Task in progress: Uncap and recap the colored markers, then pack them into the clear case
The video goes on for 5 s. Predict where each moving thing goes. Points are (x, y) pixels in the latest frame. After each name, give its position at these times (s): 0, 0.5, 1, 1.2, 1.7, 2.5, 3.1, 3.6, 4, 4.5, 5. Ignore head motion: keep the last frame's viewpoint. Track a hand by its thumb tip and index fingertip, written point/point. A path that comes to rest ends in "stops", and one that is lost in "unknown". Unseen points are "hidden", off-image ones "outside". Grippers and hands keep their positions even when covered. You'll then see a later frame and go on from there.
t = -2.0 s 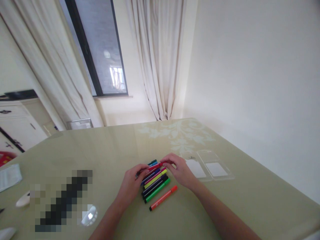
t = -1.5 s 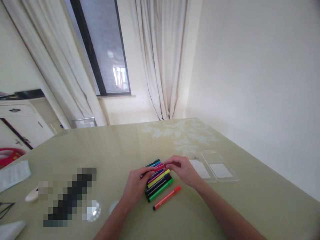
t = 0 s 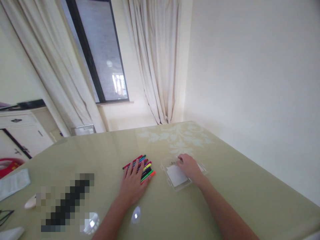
clear plastic marker case: (185, 171) (178, 174) stops
orange marker: (148, 179) (146, 178) (154, 171) (154, 171) (169, 171) (163, 179) stops
bright green marker: (146, 176) (134, 178) (134, 178) (134, 178) (134, 178) (134, 178) (144, 176) (156, 170) (158, 170) (166, 180) (166, 179)
black marker: (146, 173) (136, 173) stops
yellow marker: (146, 167) (137, 168) stops
light blue marker: (142, 159) (133, 163) stops
left hand: (150, 176)/(143, 162) (146, 176)/(145, 177) (154, 175)/(155, 176) (154, 175)/(157, 171) (166, 196)/(165, 183) (165, 199)/(166, 193) (144, 177)/(143, 178) (156, 175)/(158, 178) (157, 177)/(161, 183) (166, 196)/(168, 181) (167, 196)/(171, 189)
right hand: (179, 161)/(177, 159) (177, 166)/(172, 162) (160, 164)/(157, 165) (159, 167)/(158, 164) (171, 156)/(170, 154) (162, 172)/(160, 173) (164, 168)/(161, 168) (160, 163)/(160, 164) (163, 160)/(164, 158) (165, 163)/(163, 163) (165, 167)/(163, 167)

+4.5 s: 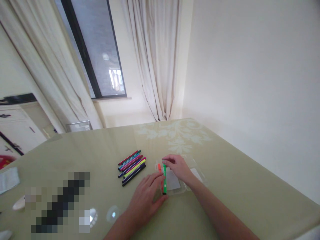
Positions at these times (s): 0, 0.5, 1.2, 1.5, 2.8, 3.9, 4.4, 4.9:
black marker: (134, 176) (134, 176) (134, 176) (134, 176) (159, 171) (165, 178) stops
dark purple marker: (133, 173) (133, 173) (133, 173) (133, 173) (133, 173) (133, 173) (141, 167) (154, 170)
left hand: (165, 194)/(167, 179) (165, 194)/(170, 187) (164, 191)/(168, 187) (160, 184)/(163, 182) (158, 180)/(160, 179) (163, 192)/(172, 186) (140, 171)/(143, 168) (151, 174)/(151, 176)
right hand: (164, 161)/(161, 161) (164, 165)/(161, 165) (164, 167)/(163, 170) (165, 166)/(163, 167) (164, 156)/(165, 154) (167, 169)/(164, 166) (166, 167)/(165, 161) (159, 166)/(159, 166)

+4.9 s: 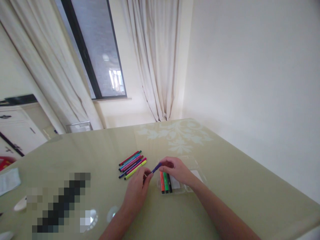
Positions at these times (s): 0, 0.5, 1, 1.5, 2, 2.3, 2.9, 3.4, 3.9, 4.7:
dark purple marker: (154, 170) (163, 172) (169, 177) (168, 177) stops
yellow marker: (135, 170) (135, 170) (135, 170) (135, 170) (135, 170) (135, 170) (140, 171) (156, 169) (173, 166) (169, 176)
left hand: (151, 174)/(151, 176) (162, 183)/(164, 175) (164, 193)/(170, 183) (162, 193)/(170, 182) (162, 192)/(171, 182) (155, 181)/(160, 174) (136, 173)/(137, 172) (153, 173)/(154, 174) (167, 195)/(172, 182) (162, 192)/(173, 182)
right hand: (160, 167)/(159, 166) (163, 158)/(164, 157) (167, 160)/(167, 160) (167, 169)/(165, 166) (168, 175)/(165, 168) (167, 171)/(166, 166) (167, 165)/(166, 165) (160, 163)/(159, 164) (170, 151)/(170, 152) (168, 164)/(166, 161)

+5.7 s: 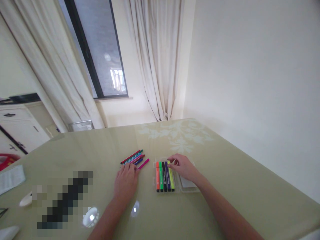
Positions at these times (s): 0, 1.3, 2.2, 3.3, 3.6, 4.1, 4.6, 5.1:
clear plastic marker case: (177, 176) (177, 176) (174, 175) (163, 178) stops
magenta marker: (142, 166) (175, 169) (171, 176) (160, 172) stops
dark blue marker: (138, 162) (138, 162) (138, 162) (164, 167) (170, 176) (167, 177) stops
left hand: (137, 168)/(137, 170) (165, 192)/(170, 178) (163, 189)/(168, 176) (163, 183)/(162, 174) (166, 195)/(166, 175) (166, 194)/(170, 180) (166, 194)/(170, 183) (167, 193)/(170, 186)
right hand: (169, 165)/(167, 162) (173, 158)/(172, 156) (170, 167)/(167, 162) (165, 158)/(164, 154) (168, 164)/(165, 159) (165, 167)/(162, 162) (166, 169)/(163, 165) (165, 175)/(163, 167)

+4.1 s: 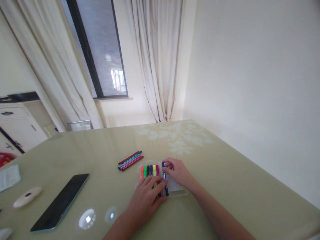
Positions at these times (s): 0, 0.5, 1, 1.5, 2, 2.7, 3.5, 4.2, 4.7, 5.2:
brown marker: (133, 163) (133, 163) (133, 163) (133, 163) (134, 166) (159, 169) (167, 178) stops
pink marker: (131, 163) (131, 163) (131, 163) (131, 163) (131, 163) (131, 163) (131, 163) (133, 161) (142, 161) (161, 170)
left hand: (164, 197)/(168, 182) (164, 197)/(168, 185) (165, 196)/(169, 188) (153, 179)/(157, 173) (129, 169)/(129, 170) (157, 177)/(161, 175) (162, 195)/(169, 182) (128, 168)/(129, 163) (138, 165)/(139, 167) (157, 177)/(161, 174)
right hand: (163, 168)/(161, 163) (164, 170)/(162, 167) (164, 177)/(162, 169) (164, 174)/(162, 168) (163, 172)/(162, 169) (159, 163)/(160, 164) (167, 169)/(164, 166) (167, 168)/(164, 168) (161, 165)/(160, 164) (162, 159)/(162, 162)

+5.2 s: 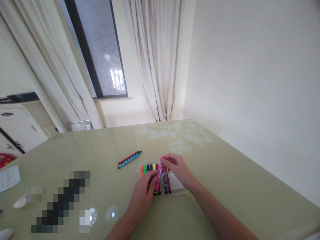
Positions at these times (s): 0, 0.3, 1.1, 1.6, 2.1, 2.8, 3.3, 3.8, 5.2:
clear plastic marker case: (161, 179) (161, 179) (161, 179) (161, 179) (161, 179) (156, 178) (154, 178) stops
pink marker: (161, 170) (174, 167) (170, 178) stops
light blue marker: (129, 161) (129, 161) (129, 161) (130, 160) (155, 164) (171, 170) (166, 174) (165, 174) (166, 177)
dark green marker: (131, 158) (131, 158) (131, 158) (131, 158) (131, 158) (131, 158) (131, 158) (131, 158) (159, 167)
left hand: (157, 176)/(160, 174) (165, 191)/(168, 178) (165, 193)/(173, 184) (124, 167)/(125, 163) (148, 170)/(149, 171) (162, 193)/(159, 176) (162, 191)/(170, 182) (160, 191)/(170, 181) (155, 178)/(156, 175)
right hand: (162, 159)/(162, 162) (171, 154)/(171, 153) (169, 170)/(166, 166) (169, 163)/(168, 162) (161, 164)/(160, 164) (170, 161)/(167, 154) (164, 168)/(162, 161) (165, 168)/(163, 167) (162, 160)/(163, 165)

